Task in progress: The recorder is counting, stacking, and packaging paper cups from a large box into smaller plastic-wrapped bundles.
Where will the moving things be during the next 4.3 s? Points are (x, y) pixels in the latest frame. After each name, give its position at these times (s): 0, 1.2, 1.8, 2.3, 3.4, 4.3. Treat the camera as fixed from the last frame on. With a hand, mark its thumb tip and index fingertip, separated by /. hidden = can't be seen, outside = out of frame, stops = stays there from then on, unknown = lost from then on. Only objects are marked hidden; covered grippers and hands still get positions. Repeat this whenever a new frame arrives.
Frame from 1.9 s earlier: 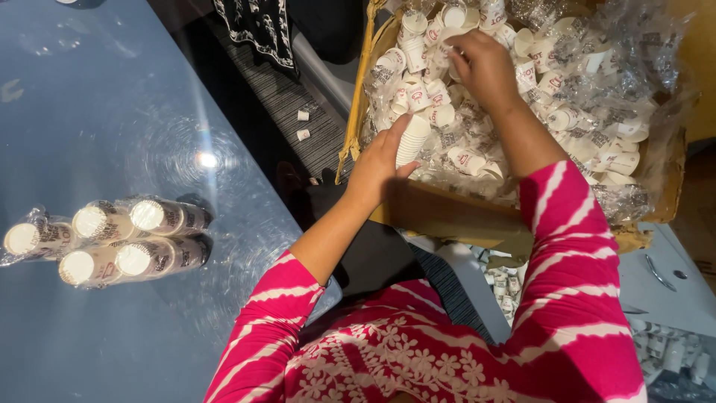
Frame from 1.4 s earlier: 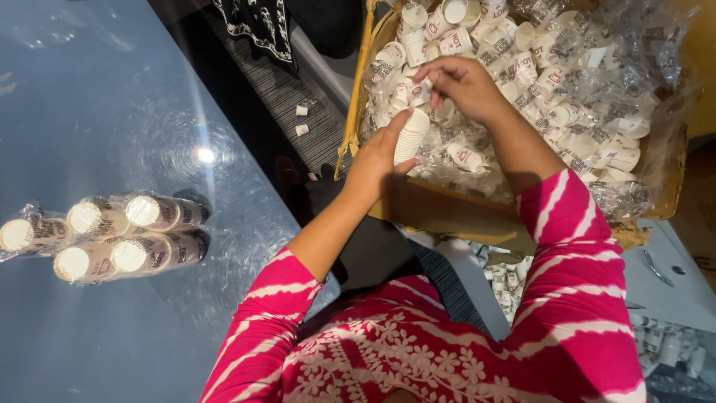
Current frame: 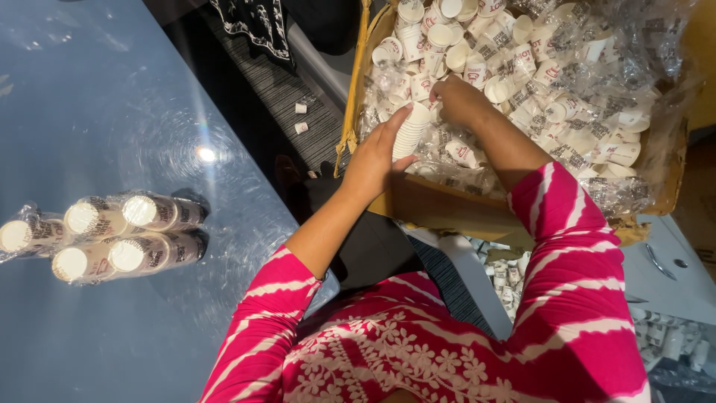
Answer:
tall stack of white paper cups: (411, 131) (304, 163) (310, 168) (311, 174) (308, 175) (319, 139)
left hand: (416, 161)/(408, 106) (325, 187)/(287, 153) (324, 192)/(297, 154) (330, 197)/(297, 159) (330, 194)/(294, 165) (339, 162)/(307, 125)
right hand: (442, 109)/(434, 100) (371, 82)/(372, 77) (426, 103)/(426, 103) (446, 81)/(442, 75) (398, 88)/(405, 87) (391, 77)/(380, 72)

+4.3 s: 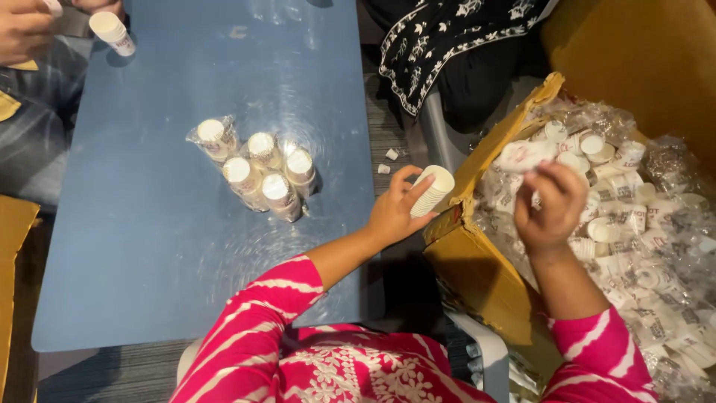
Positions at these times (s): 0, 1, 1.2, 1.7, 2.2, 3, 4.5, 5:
tall stack of white paper cups: (431, 191) (444, 203) (456, 202) (486, 189) (483, 199) (485, 204) (477, 210) (471, 210)
left hand: (434, 217)/(432, 177) (445, 226)/(445, 182) (455, 233)/(458, 176) (448, 214)/(454, 170) (446, 221)/(458, 177) (452, 223)/(463, 178) (452, 214)/(467, 189) (455, 213)/(464, 191)
right hand: (528, 179)/(531, 173) (470, 215)/(463, 204) (456, 210)/(481, 165) (506, 194)/(533, 143) (498, 213)/(531, 163) (494, 223)/(530, 169) (474, 231)/(513, 181) (466, 229)/(503, 183)

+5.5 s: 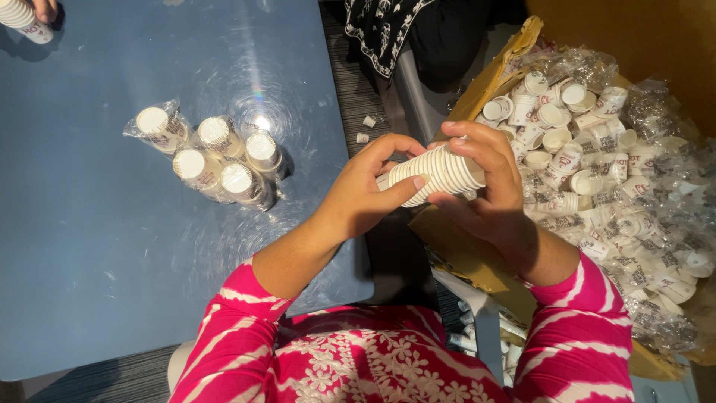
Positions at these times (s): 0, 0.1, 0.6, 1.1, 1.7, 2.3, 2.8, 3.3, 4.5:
tall stack of white paper cups: (432, 175) (431, 175) (428, 176) (427, 176) (425, 176) (422, 175) (421, 177) (410, 179) (401, 153)
left hand: (422, 183)/(422, 156) (422, 183)/(423, 157) (422, 184)/(420, 157) (423, 183)/(420, 156) (427, 185)/(419, 159) (426, 184)/(416, 159) (429, 183)/(416, 161) (407, 150)/(432, 144) (406, 140)/(410, 141)
right hand: (426, 197)/(454, 142) (427, 197)/(454, 142) (422, 198)/(451, 146) (421, 198)/(448, 151) (418, 198)/(444, 152) (415, 199)/(437, 153) (413, 200)/(432, 154) (405, 200)/(419, 128) (482, 138)/(489, 128)

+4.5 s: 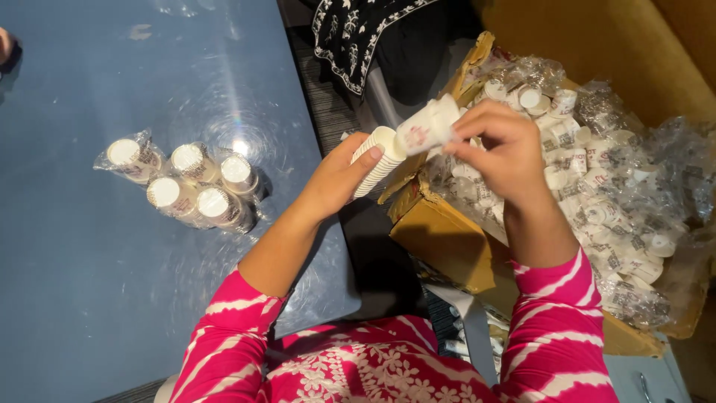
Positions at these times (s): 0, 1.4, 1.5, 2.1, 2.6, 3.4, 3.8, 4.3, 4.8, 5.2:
tall stack of white paper cups: (375, 162) (378, 160) (375, 156) (373, 155) (373, 155) (388, 153) (362, 134) (366, 133) (366, 137) (377, 139)
white printed paper cup: hidden hidden hidden hidden (476, 117) (413, 132) hidden hidden hidden hidden
white printed paper cup: hidden hidden hidden hidden hidden hidden hidden hidden (479, 82) (402, 116)
left hand: (378, 149)/(383, 150) (383, 159)/(383, 150) (373, 150)/(385, 144) (369, 159)/(378, 146) (373, 157)/(376, 143) (391, 153)/(383, 146) (354, 126)/(360, 125) (360, 124)/(366, 124) (368, 134)/(367, 131) (383, 148)/(371, 133)
right hand: (449, 143)/(454, 133) (473, 84)/(429, 83) (459, 91)/(431, 86) (444, 137)/(449, 120) (470, 132)/(479, 104) (414, 155)/(415, 139) (474, 113)/(478, 115) (466, 110)/(468, 108) (493, 77)/(491, 71) (422, 131)/(425, 127)

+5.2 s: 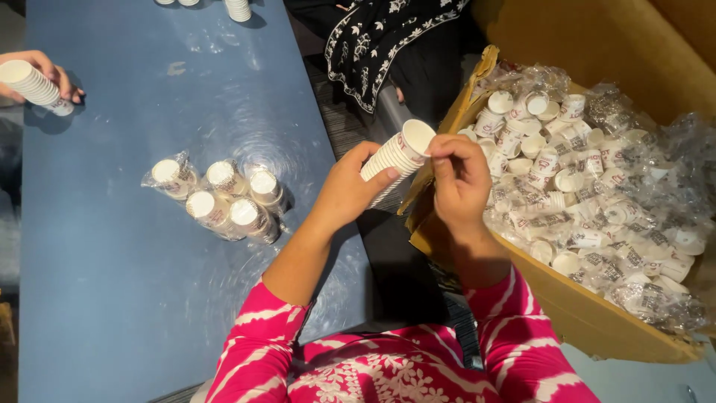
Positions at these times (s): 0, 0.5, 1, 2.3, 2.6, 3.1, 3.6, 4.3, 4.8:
tall stack of white paper cups: (392, 163) (376, 175) (570, 173) (615, 204) (392, 184) (272, 234) (286, 247) (306, 243) (309, 232)
clear plastic sleeve: hidden hidden hidden (381, 222) (313, 278) (251, 308) (246, 291) (260, 293) (269, 283)
left hand: (398, 171)/(385, 157) (364, 142)/(375, 140) (372, 148)/(371, 138) (351, 214)/(359, 190) (300, 287)/(285, 246) (280, 303)/(239, 260) (274, 295)/(234, 255) (283, 300)/(255, 269) (296, 286)/(245, 237)
right hand: (435, 154)/(438, 150) (358, 221)/(402, 131) (532, 191)/(635, 173) (564, 210)/(680, 227) (367, 217)/(457, 164) (265, 286)/(326, 200) (271, 288)/(315, 254) (297, 289)/(350, 223) (324, 255)/(372, 198)

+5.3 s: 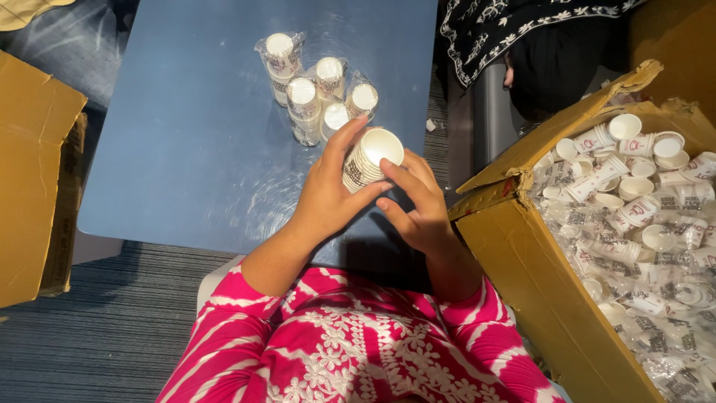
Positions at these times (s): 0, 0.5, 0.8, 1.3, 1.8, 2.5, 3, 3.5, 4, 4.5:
tall stack of white paper cups: (371, 160) (363, 187) (354, 184) (356, 183) (363, 193) (350, 216) (354, 214) (237, 198) (275, 95) (283, 104)
clear plastic sleeve: (360, 174) (367, 199) (354, 187) (356, 177) (371, 181) (350, 216) (353, 220) (234, 200) (275, 99) (284, 107)
left hand: (390, 187)/(361, 118) (363, 191)/(358, 146) (345, 214)/(321, 152) (331, 215)/(295, 157) (380, 205)/(366, 177) (337, 159)/(338, 158) (370, 232)/(356, 212) (304, 196)/(261, 157) (291, 119)/(263, 55) (243, 72)/(276, 59)
right hand: (377, 202)/(386, 163) (393, 187)/(394, 181) (381, 173)/(381, 164) (377, 190)/(377, 184) (391, 170)/(401, 151) (354, 170)/(354, 154) (385, 154)/(379, 155) (358, 179)/(354, 156) (396, 96)/(382, 87) (392, 103)/(368, 92)

